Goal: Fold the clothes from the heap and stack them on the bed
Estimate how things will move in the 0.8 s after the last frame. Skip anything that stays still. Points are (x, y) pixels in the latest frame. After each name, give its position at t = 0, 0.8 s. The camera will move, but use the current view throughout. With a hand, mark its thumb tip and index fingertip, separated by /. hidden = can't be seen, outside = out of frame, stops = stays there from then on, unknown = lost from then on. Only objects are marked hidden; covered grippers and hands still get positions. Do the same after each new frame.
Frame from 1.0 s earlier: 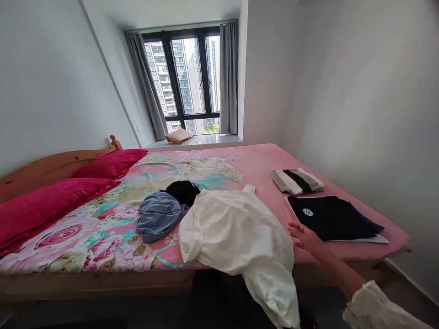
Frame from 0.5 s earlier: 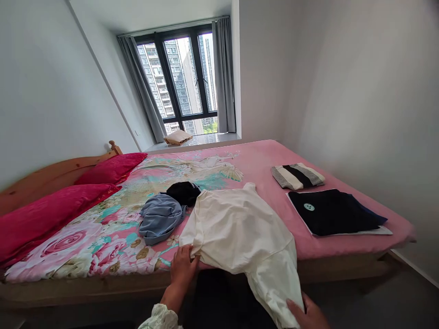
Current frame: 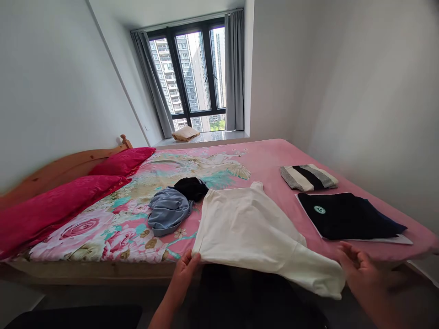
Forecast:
left hand: (199, 254)/(203, 250) (181, 260)/(182, 259)
right hand: (334, 250)/(337, 245) (213, 295)/(211, 297)

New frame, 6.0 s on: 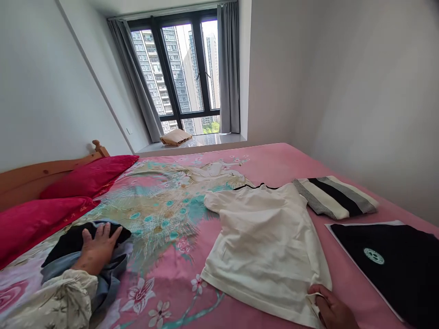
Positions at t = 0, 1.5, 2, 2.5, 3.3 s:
white T-shirt with black trim: (268, 242) outside outside hidden (276, 324)

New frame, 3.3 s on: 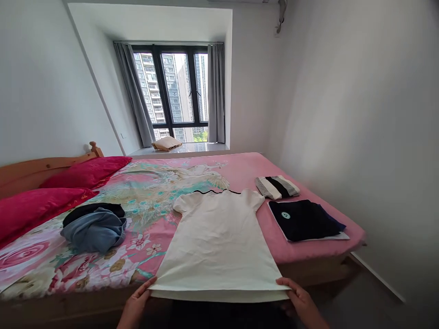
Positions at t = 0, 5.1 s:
white T-shirt with black trim: (219, 239) (205, 221)
right hand: (285, 288)/(277, 282) (263, 249)/(268, 251)

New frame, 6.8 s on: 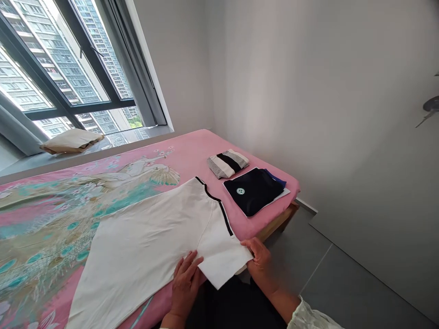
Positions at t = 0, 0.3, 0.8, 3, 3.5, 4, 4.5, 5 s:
white T-shirt with black trim: (154, 245) (156, 244) (158, 243) (141, 248) (137, 252) (153, 238) (159, 239) (169, 240)
left hand: (196, 268)/(203, 258) (194, 275)/(202, 261) (200, 273)/(202, 259) (188, 237)/(183, 223) unknown
right hand: (245, 254)/(240, 245) (250, 271)/(246, 266) (223, 224)/(229, 219) (169, 219)/(168, 217) (166, 230)/(173, 227) (176, 171)/(177, 172) (159, 232)/(154, 225) (174, 206)/(177, 197)

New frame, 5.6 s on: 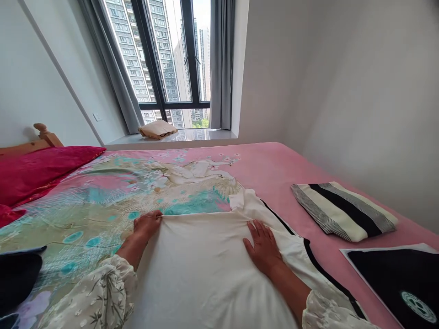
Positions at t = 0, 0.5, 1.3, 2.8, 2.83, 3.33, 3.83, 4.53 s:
white T-shirt with black trim: (216, 270) (221, 272) (227, 262) (219, 269) (221, 269) (219, 272) (220, 280) (220, 280)
left hand: (158, 215)/(161, 214) (200, 237)/(195, 224) (187, 228)/(180, 220) (162, 218)/(160, 217) (160, 218)/(159, 216) (194, 239)/(194, 227) (197, 242)/(195, 228) (207, 246)/(202, 232)
right hand: (247, 239)/(249, 224) (247, 238)/(249, 223) (251, 187)/(254, 193) (237, 242)/(237, 225) unknown

